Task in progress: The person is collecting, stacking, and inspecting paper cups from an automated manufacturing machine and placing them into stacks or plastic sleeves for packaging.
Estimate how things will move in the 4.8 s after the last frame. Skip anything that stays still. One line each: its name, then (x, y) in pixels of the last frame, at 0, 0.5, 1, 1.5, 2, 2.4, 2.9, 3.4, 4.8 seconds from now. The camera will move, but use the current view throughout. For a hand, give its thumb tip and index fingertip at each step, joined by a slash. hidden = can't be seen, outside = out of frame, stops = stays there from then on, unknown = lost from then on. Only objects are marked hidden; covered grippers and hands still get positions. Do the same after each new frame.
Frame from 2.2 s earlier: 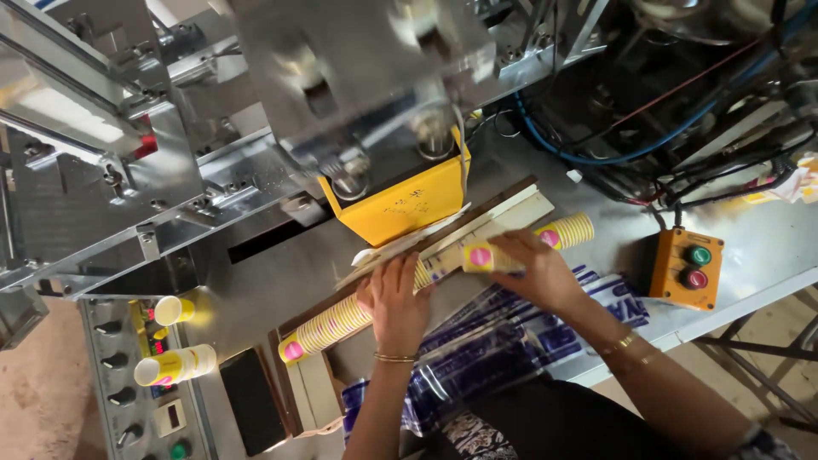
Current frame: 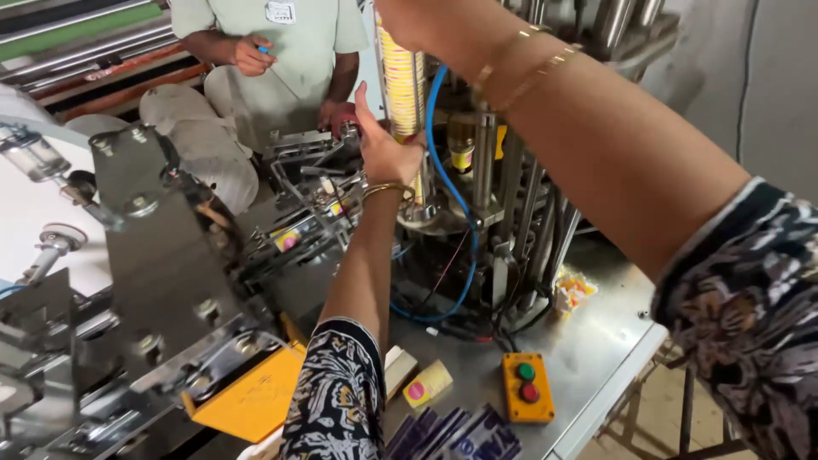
tall stack of yellow paper cups: (403, 77) (401, 20) (412, 109) outside outside outside outside outside outside
left hand: (418, 130)/(354, 83) (413, 31)/outside (393, 170)/(318, 121) outside outside outside outside outside outside

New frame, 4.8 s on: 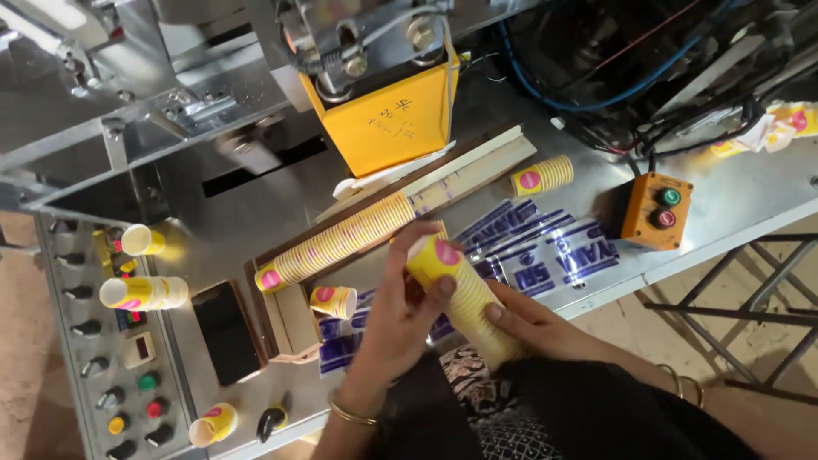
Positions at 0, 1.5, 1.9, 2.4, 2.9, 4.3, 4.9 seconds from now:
tall stack of yellow paper cups: (468, 300) (502, 342) (504, 345) (509, 352) (504, 353) (495, 373) (494, 380)
small stack of yellow paper cups: hidden (469, 297) (487, 308) (449, 304) (364, 262) (364, 273) (364, 273)
left hand: (452, 282)/(443, 240) (514, 347)/(482, 269) (516, 353)/(486, 263) (497, 356)/(440, 259) (429, 301)/(350, 211) (453, 377)/(451, 358) (438, 374)/(466, 377)
right hand: (490, 316)/(465, 297) (520, 352)/(476, 333) (497, 366)/(474, 347) (507, 370)/(482, 351) (531, 382)/(477, 352) (514, 407)/(469, 364) (514, 413)/(469, 377)

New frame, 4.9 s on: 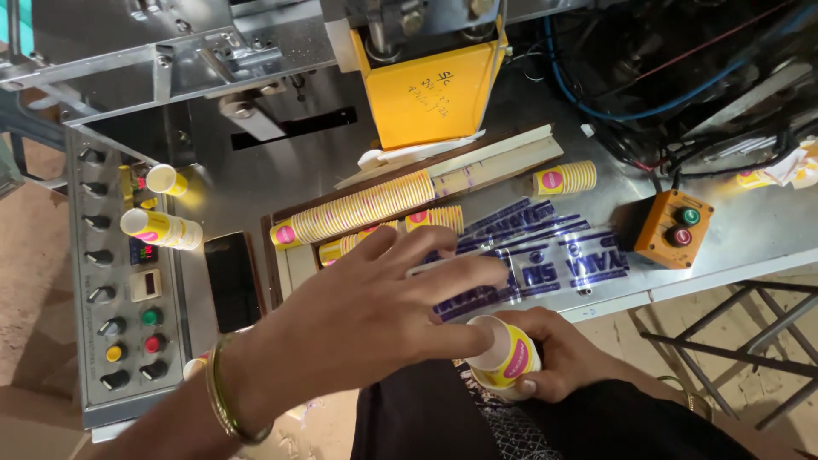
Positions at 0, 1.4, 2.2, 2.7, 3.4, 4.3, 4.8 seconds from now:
tall stack of yellow paper cups: (502, 355) (505, 345) (507, 353) (526, 363) (502, 361) (506, 352) (505, 356)
yellow paper cup: hidden (389, 293) (438, 230) (463, 216) (476, 203) stops
left hand: (453, 334)/(481, 339) (372, 267)/(401, 240) (452, 242)/(451, 210) (465, 229)/(467, 227) (489, 393)/(504, 312) (506, 381)/(491, 322) (514, 393)/(502, 324)
right hand: (515, 392)/(471, 358) (522, 366)/(482, 342) (525, 375)/(481, 343) (559, 400)/(486, 352) (532, 402)/(475, 352) (517, 406)/(477, 357) (522, 400)/(478, 352)

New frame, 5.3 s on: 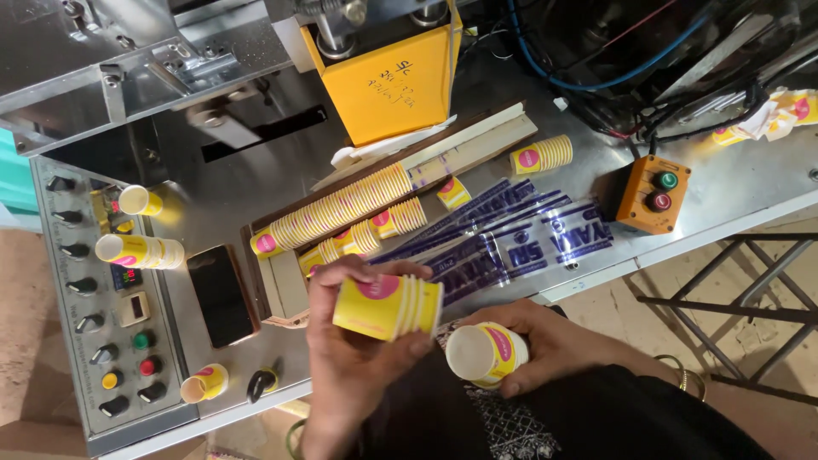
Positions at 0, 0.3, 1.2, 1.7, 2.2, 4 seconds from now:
tall stack of yellow paper cups: (488, 354) (489, 355) (483, 364) (496, 355) (488, 335) hidden
yellow paper cup: (373, 305) (464, 358) (457, 375) (232, 315) (99, 379) hidden
left hand: (447, 349)/(391, 289) (498, 395)/(484, 334) (487, 405)/(472, 354) (263, 316)/(207, 289) (134, 351)/(76, 359) (426, 316)/(419, 291)
right hand: (506, 397)/(457, 342) (507, 387)/(458, 343) (503, 399)/(462, 351) (519, 402)/(465, 341) (506, 362)/(467, 313) unknown

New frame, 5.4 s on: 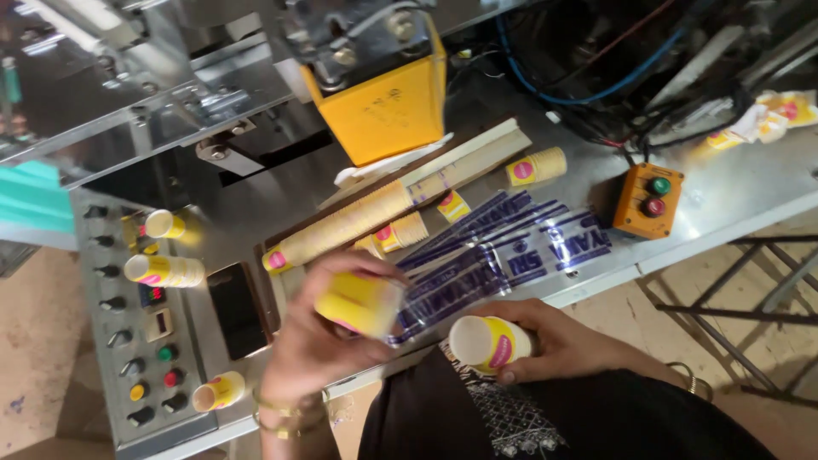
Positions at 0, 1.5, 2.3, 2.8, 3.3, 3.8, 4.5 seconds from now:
tall stack of yellow paper cups: (491, 345) (447, 311) (488, 270) (518, 283) (552, 280) (662, 242) (647, 214)
yellow paper cup: (355, 303) (156, 254) stops
small stack of yellow paper cups: hidden hidden hidden hidden hidden (507, 248) (617, 229)
left hand: (410, 357)/(396, 283) (176, 255)/(148, 236) (429, 295)/(419, 262) (505, 301)/(481, 248) (562, 328)/(545, 266) (575, 280)/(501, 209) (654, 249)/(639, 189)
right hand: (497, 388)/(463, 337) (454, 343)/(433, 287) (488, 307)/(482, 250) (528, 305)/(522, 253) (557, 306)/(549, 249) (694, 262)/(644, 209) (645, 242)/(614, 191)

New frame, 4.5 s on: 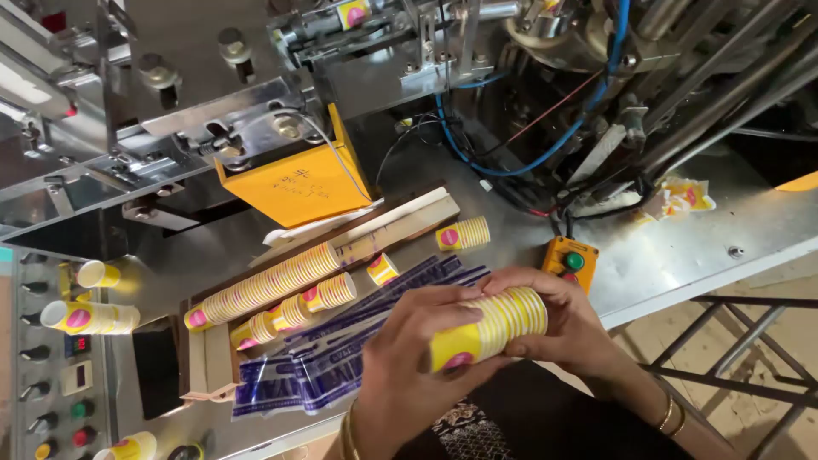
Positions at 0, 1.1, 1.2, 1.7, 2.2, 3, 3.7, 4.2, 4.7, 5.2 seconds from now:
tall stack of yellow paper cups: (501, 322) (481, 276) (478, 278) (422, 265) (391, 293) (385, 364) (480, 319) (483, 297) (485, 303) (502, 321)
small stack of yellow paper cups: (460, 342) (359, 244) (361, 243) (347, 248) (324, 254) (324, 254) (324, 254) (324, 254) (324, 254) hidden
few nested yellow paper cups: hidden hidden hidden hidden hidden (347, 373) (365, 303) (364, 369) (343, 400) (388, 225)
left hand: (500, 364)/(465, 310) (354, 259)/(357, 245) (354, 259)/(358, 245) (361, 264)/(359, 249) (361, 325)/(345, 275) (388, 399)/(373, 340) (383, 339)/(354, 302) (374, 438)/(326, 339) outside/(319, 407) (394, 246)/(387, 228)
right hand: (507, 348)/(491, 288) (492, 277)/(490, 255) (485, 280)/(484, 262) (429, 281)/(429, 245) (413, 323)/(409, 267) (412, 386)/(404, 321) (505, 337)/(489, 286) (503, 317)/(498, 264) (513, 318)/(501, 254) (539, 327)/(497, 274)

